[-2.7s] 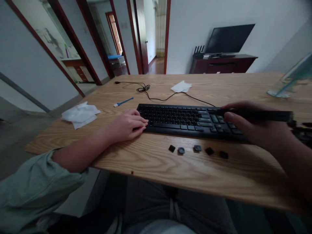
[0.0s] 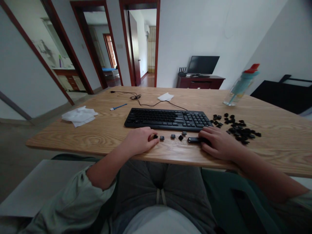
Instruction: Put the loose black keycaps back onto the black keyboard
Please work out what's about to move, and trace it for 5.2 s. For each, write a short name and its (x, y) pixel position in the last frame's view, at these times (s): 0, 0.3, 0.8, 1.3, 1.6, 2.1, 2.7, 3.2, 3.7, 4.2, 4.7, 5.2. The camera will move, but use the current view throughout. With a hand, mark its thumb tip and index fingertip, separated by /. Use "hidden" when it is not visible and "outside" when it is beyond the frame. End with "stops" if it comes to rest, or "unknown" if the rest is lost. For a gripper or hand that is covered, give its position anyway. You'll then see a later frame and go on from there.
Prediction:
long black stick-shaped tool: (201, 140) (201, 139) (205, 142) (253, 138) (269, 127) (270, 130) stops
black keycap: hidden hidden hidden hidden hidden hidden hidden (215, 106) (226, 109) hidden hidden hidden
left hand: (158, 140)/(157, 136) (159, 139)/(158, 139) (156, 139)/(154, 139) (154, 137)/(152, 137) (155, 137)/(152, 137) (147, 102)/(145, 103) (135, 99)/(134, 99) stops
right hand: (201, 144)/(201, 142) (203, 143)/(200, 139) (208, 146)/(203, 143) (254, 142)/(245, 136) (272, 128)/(272, 128) (213, 120)/(209, 120) (208, 121)/(206, 121) (216, 109)/(214, 107) (226, 112)/(222, 112) (224, 119)/(220, 118) (211, 116)/(211, 116) (216, 104)/(211, 104)

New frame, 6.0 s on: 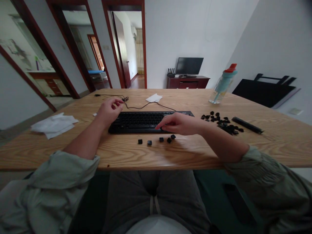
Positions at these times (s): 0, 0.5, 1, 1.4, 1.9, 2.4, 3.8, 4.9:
black keycap: (162, 129) (155, 142) stops
black keycap: hidden hidden hidden hidden hidden (200, 102) (162, 147) (160, 146)
right hand: (163, 130)/(158, 130) (159, 142)/(152, 142) (176, 114)/(174, 114) (220, 111)/(220, 110) (210, 115)/(212, 115) (201, 101)/(199, 100) (168, 151)/(162, 148) (192, 112)/(189, 111)

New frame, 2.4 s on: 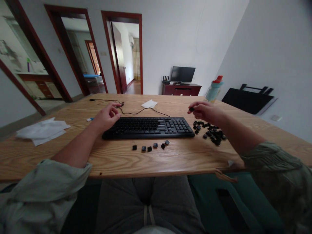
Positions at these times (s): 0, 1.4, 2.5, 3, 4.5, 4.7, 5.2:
black keycap: (191, 109) (156, 153) stops
black keycap: hidden hidden hidden hidden (173, 125) (154, 119) (123, 122)
left hand: (121, 115)/(121, 106) (121, 115)/(122, 109) (121, 115)/(121, 108) (121, 114)/(121, 108) (121, 115)/(122, 111) (124, 115)/(125, 109) (120, 125)/(122, 123)
right hand: (192, 108)/(191, 108) (162, 157)/(156, 154) (184, 119)/(181, 118) (202, 120)/(204, 120) (172, 126)/(170, 124) (153, 118)/(155, 118) (121, 121)/(123, 122)

